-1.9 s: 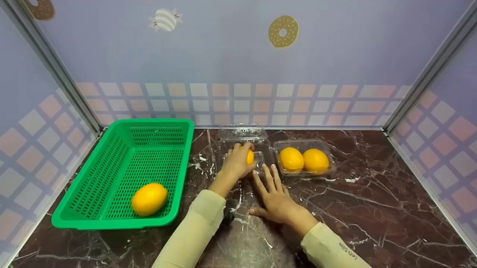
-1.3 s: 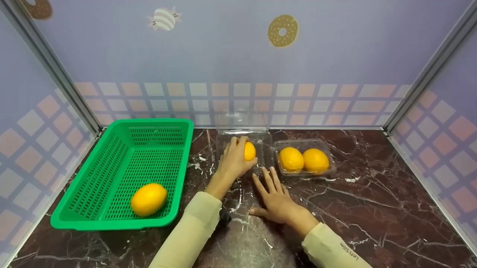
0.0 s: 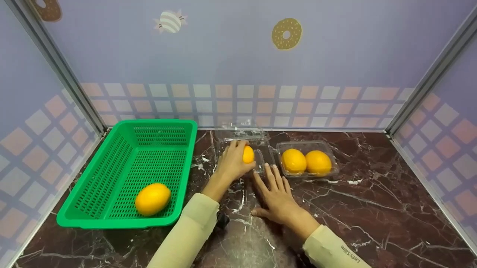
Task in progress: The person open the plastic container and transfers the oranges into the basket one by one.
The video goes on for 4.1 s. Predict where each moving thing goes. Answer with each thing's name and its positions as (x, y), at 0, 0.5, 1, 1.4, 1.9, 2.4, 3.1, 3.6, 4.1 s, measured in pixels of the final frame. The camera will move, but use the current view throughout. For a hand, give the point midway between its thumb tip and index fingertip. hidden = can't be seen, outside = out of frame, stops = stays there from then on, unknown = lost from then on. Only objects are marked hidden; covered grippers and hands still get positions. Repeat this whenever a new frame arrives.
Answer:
orange: (244, 154) (246, 150) (227, 152) (173, 155) (122, 174) (115, 190) (115, 197) (120, 199) (120, 200)
left hand: (249, 151) (251, 146) (233, 147) (178, 147) (129, 165) (123, 182) (122, 186) (123, 179) (145, 172)

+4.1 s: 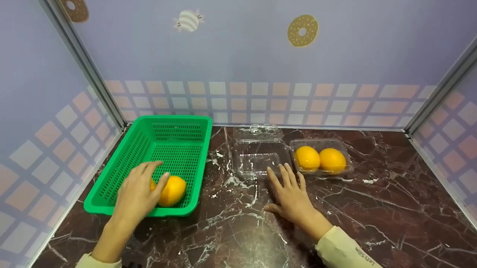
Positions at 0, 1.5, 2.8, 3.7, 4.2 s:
clear plastic clamshell container: (260, 153) (260, 153) (257, 151) (238, 152) (234, 152)
left hand: (163, 165) (237, 168) (250, 178) (229, 180) (232, 180)

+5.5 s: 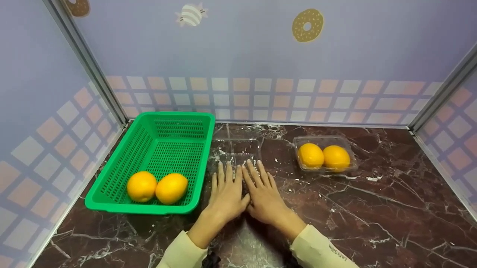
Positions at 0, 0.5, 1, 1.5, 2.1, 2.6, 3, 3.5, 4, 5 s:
clear plastic clamshell container: (324, 154) (324, 154) (324, 154) (324, 154) (324, 154) (324, 154) (324, 153) (319, 156) (310, 160) (303, 159)
orange: (311, 156) (311, 156) (311, 156) (311, 156) (311, 156) (311, 156) (311, 155) (306, 158) (296, 160) (290, 160)
left hand: (241, 176) (255, 174) (282, 173) (294, 171) (309, 167) (314, 166) (313, 171) (308, 174) (298, 176) (298, 171)
right hand: (243, 181) (255, 180) (285, 177) (298, 172) (318, 161) (328, 158) (327, 161) (322, 165) (313, 170) (321, 159)

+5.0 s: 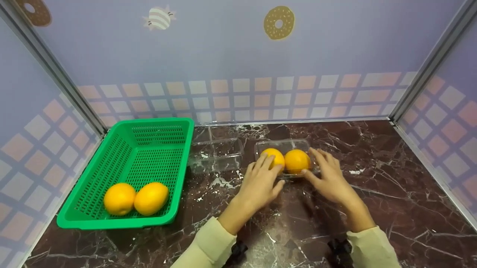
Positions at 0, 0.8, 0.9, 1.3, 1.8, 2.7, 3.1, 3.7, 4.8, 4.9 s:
left hand: (280, 171) (311, 168) (311, 168) (313, 167) (312, 166) (314, 160) (310, 165) (290, 164) (262, 169) (262, 169)
right hand: (303, 157) (315, 168) (313, 169) (310, 170) stops

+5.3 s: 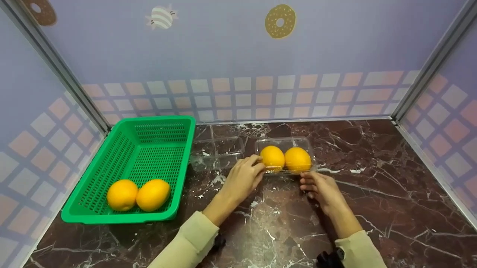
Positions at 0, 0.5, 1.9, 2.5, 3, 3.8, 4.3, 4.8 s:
left hand: (263, 167) (264, 167) (261, 166) (262, 159) (259, 152) (262, 162) (262, 168) (266, 175)
right hand: (300, 170) (275, 172) (262, 174) (261, 174) (260, 175) (259, 173) (265, 175) (284, 175)

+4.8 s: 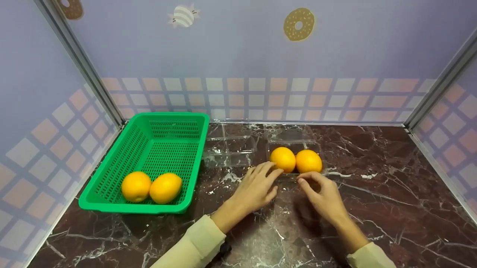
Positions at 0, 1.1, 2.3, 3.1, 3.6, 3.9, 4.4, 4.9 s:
left hand: (277, 175) (277, 179) (287, 163) (290, 156) stops
right hand: (295, 176) (305, 184) (308, 187) stops

